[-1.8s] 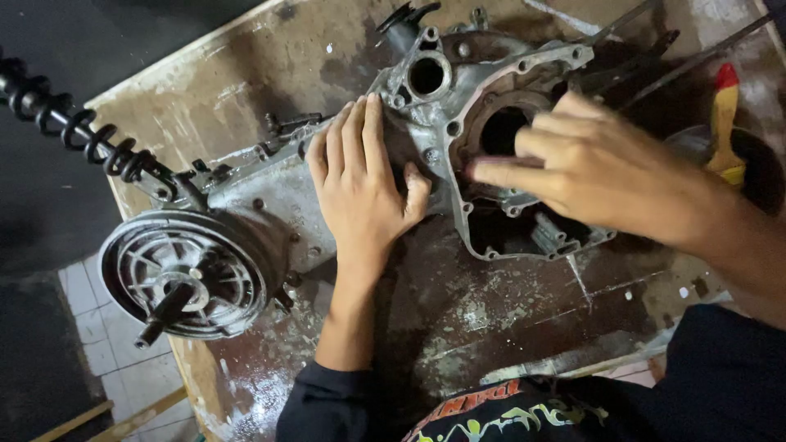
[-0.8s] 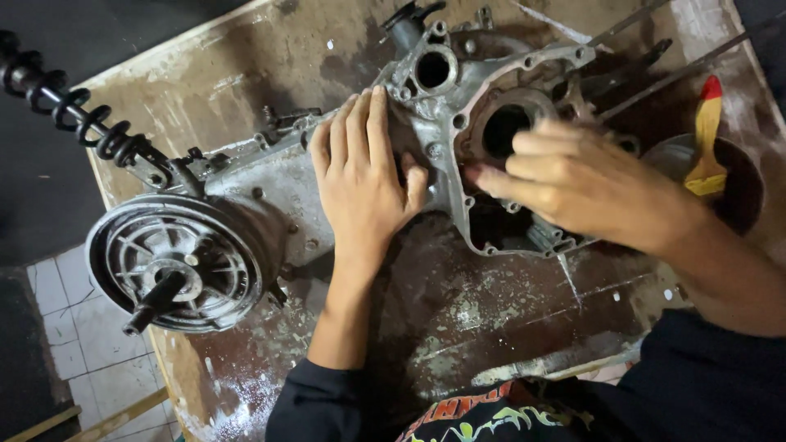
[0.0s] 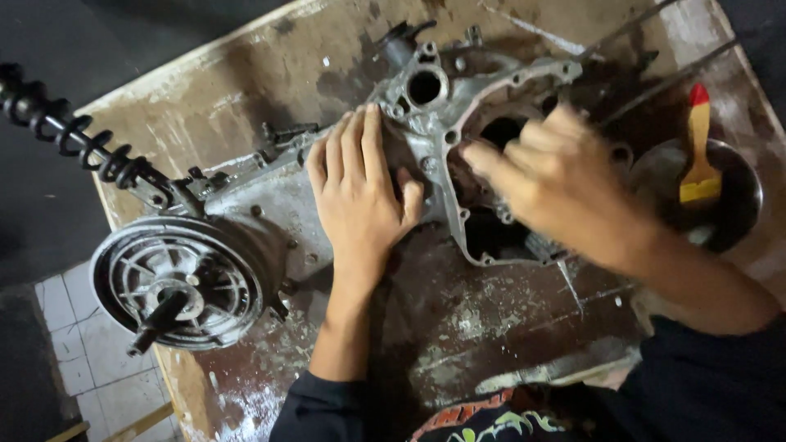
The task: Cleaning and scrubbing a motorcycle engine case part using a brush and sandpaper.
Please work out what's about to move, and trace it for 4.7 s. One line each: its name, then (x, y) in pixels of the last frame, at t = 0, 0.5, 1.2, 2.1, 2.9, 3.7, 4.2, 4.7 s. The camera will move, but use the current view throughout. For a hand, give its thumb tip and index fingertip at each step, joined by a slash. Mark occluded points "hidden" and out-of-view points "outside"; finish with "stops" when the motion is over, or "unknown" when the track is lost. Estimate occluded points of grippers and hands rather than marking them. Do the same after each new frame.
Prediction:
folded piece of sandpaper: (467, 152) (480, 136) (476, 146) (478, 142) (464, 154) (508, 94) (510, 86) (515, 84)
right hand: (497, 153)/(476, 144) (505, 142)/(482, 139) (489, 158)/(471, 139) (495, 139)/(475, 135) (501, 158)/(462, 156) (517, 117)/(512, 89) (518, 101)/(510, 84) (519, 96)/(513, 87)

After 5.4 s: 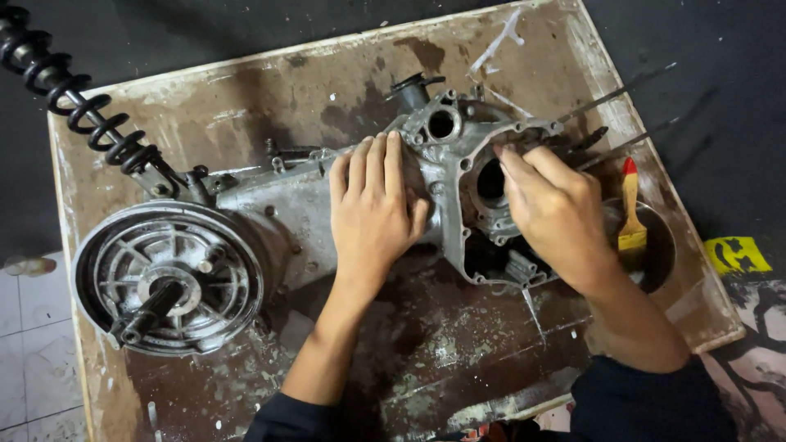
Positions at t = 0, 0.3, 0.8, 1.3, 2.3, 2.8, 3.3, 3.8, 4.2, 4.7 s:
folded piece of sandpaper: (501, 151) (497, 150) (487, 155) (503, 146) (469, 193) (483, 179) (500, 170) (492, 205) (492, 190) (474, 193)
right hand: (507, 172)/(500, 150) (503, 161)/(499, 147) (491, 162)/(482, 159) (504, 151)/(501, 142) (475, 207)/(464, 199) (492, 192)/(477, 184) (518, 193)/(504, 174) (500, 206)/(471, 211) (508, 188)/(471, 195) (506, 200)/(465, 193)

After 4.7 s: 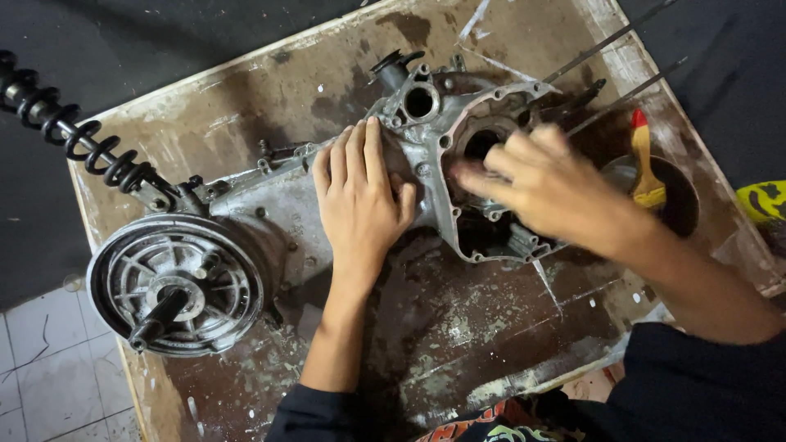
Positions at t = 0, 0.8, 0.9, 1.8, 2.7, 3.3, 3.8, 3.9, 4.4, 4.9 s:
folded piece of sandpaper: (467, 172) (489, 120) (485, 134) (577, 116) (494, 149) (514, 166) (546, 148) (586, 112) (529, 153) (531, 136)
right hand: (502, 174)/(457, 173) (525, 143)/(492, 115) (517, 168)/(477, 144) (600, 126)/(596, 127) (530, 153)/(513, 153) (540, 175)/(523, 179) (577, 151)/(561, 142) (624, 113)/(618, 112) (554, 158)/(540, 153) (549, 156)/(541, 150)

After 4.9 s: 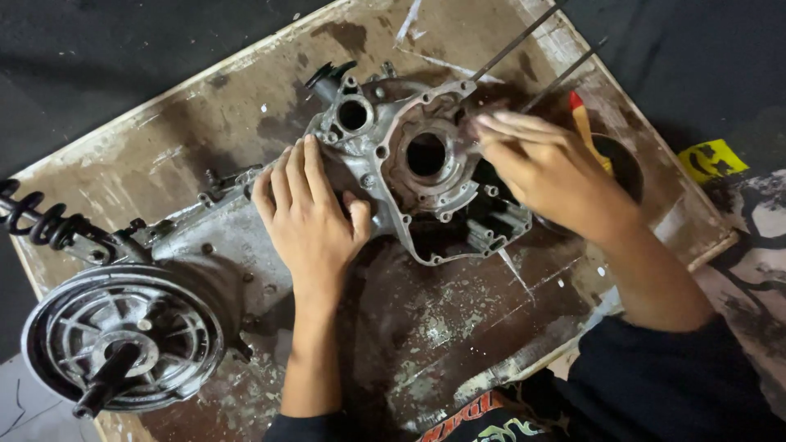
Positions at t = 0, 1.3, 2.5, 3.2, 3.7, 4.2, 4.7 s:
folded piece of sandpaper: (473, 128) (496, 159) (505, 151) (497, 148) (510, 159) (511, 155) (516, 168)
right hand: (493, 145)/(485, 140) (515, 159)/(509, 151) (499, 141)/(517, 156) (486, 137)/(508, 151) (509, 153)/(532, 158) (514, 141)/(537, 142) (545, 150)/(558, 126)

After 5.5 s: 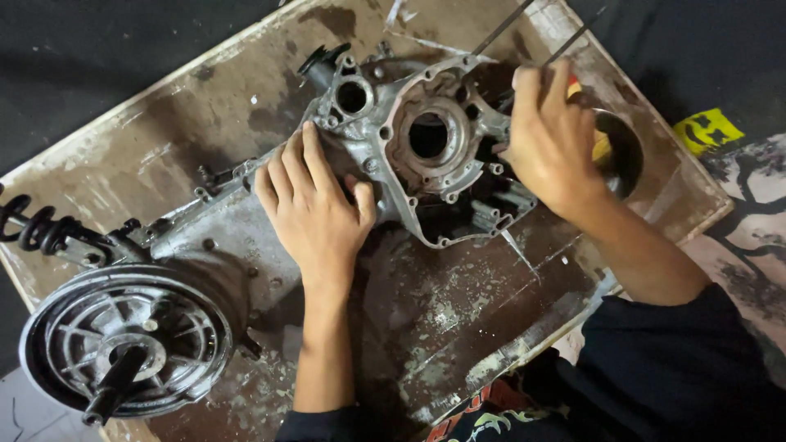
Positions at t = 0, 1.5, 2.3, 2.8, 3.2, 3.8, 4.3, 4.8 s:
folded piece of sandpaper: (501, 149) (526, 154) (521, 141) (539, 148) (539, 140) (526, 153) (524, 157) (558, 154)
right hand: (536, 110)/(534, 84) (562, 157)/(505, 159) (559, 144)/(551, 125) (588, 179)/(610, 174) (584, 177)/(614, 190) (562, 182)/(593, 197) (562, 180)/(594, 193) (584, 194)/(558, 155)

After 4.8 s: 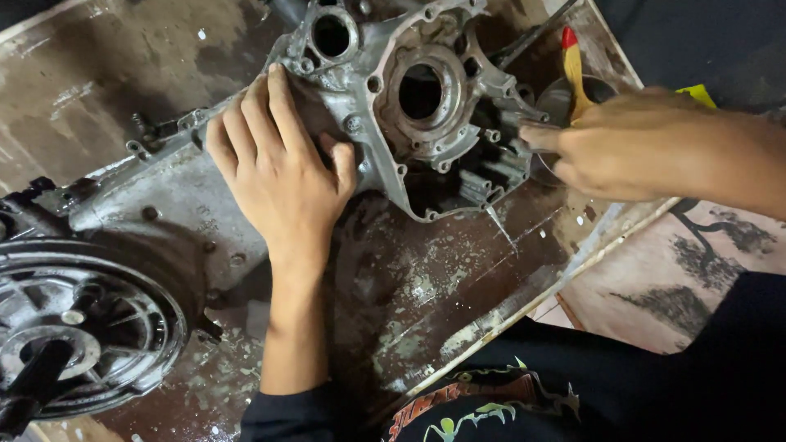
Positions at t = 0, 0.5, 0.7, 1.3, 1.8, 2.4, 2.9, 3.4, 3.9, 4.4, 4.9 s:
folded piece of sandpaper: (538, 128) (531, 137) (508, 124) (519, 139) (549, 171) (512, 177) (505, 168) (504, 170) (516, 177) (497, 179) (515, 186)
left hand: (333, 142)/(267, 74) (335, 141)/(273, 82) (338, 144)/(270, 79) (338, 146)/(271, 79) (338, 150)/(282, 84) (333, 148)/(273, 80) (337, 133)/(275, 75) (341, 139)/(276, 77) (348, 137)/(285, 76) (355, 128)/(281, 67) (346, 130)/(280, 69)
right hand: (562, 169)/(537, 129) (564, 185)/(535, 136) (529, 149)/(554, 149) (540, 183)/(516, 151) (596, 208)/(575, 178) (563, 197)/(569, 184) (526, 186)/(555, 194) (537, 195)/(501, 171) (552, 222)/(524, 181) (521, 222)/(500, 183) (547, 226)/(506, 190)

